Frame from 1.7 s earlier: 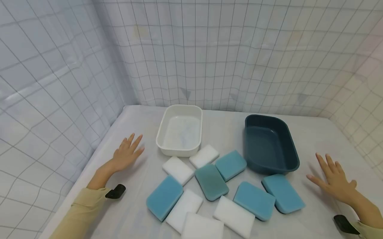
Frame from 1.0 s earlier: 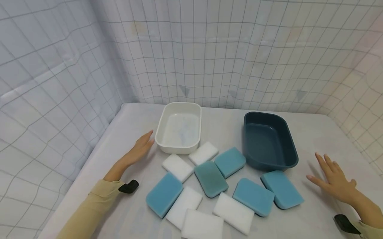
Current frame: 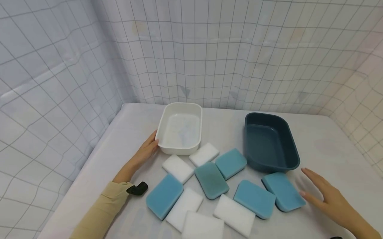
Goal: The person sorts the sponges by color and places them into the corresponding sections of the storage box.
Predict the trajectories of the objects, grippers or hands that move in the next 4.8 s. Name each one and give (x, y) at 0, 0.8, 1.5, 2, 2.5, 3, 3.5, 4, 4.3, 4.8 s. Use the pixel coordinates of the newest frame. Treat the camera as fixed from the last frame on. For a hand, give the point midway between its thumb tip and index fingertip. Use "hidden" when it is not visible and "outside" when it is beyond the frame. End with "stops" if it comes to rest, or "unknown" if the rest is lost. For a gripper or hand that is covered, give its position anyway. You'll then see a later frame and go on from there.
light blue sponge: (284, 192) (284, 192) (281, 190) (287, 190) (293, 191) (284, 182) (267, 165) (257, 157) (250, 153) (236, 145)
right hand: (293, 178) (276, 196) (274, 194) (283, 194) (290, 197) (282, 189) (266, 173) (256, 164) (249, 159) (237, 150)

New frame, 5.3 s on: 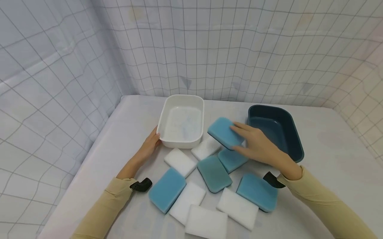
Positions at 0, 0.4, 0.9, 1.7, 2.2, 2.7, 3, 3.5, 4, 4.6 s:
light blue sponge: (226, 133) (209, 131) (193, 126) (181, 132) stops
right hand: (225, 137) (208, 134) (192, 128) (188, 126) (191, 128) (201, 132) (204, 133) (211, 139) (217, 142) (219, 148)

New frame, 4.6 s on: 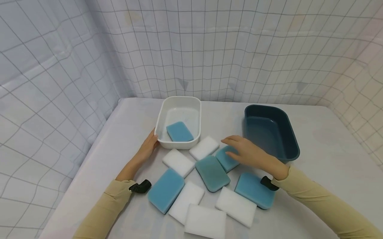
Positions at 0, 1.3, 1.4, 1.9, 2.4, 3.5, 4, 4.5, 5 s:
light blue sponge: (228, 159) (228, 159) (228, 159) (228, 158) (227, 155) (211, 138) (200, 127) (197, 122) (191, 122)
right hand: (218, 148) (220, 159) (220, 158) (220, 159) (220, 155) (204, 139) (193, 129) (190, 124) (184, 124)

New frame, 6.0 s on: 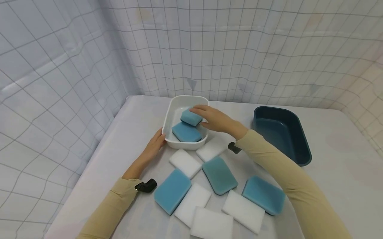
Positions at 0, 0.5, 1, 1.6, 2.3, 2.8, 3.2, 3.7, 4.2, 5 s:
right hand: (190, 117) (190, 120) (193, 122) (199, 127) (204, 141) (207, 151) (206, 161) (208, 176) stops

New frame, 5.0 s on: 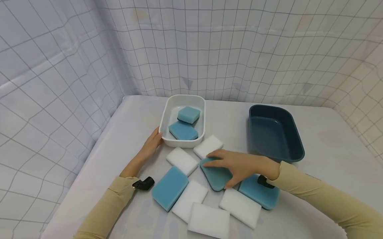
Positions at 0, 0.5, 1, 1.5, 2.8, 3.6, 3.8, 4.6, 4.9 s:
teal green sponge: (217, 173) (216, 170) (213, 163) (211, 157) (197, 129) (194, 126) (192, 125) (188, 120) (189, 120)
right hand: (207, 176) (207, 173) (206, 166) (203, 160) (188, 130) (186, 127) (184, 125) (184, 118) (186, 119)

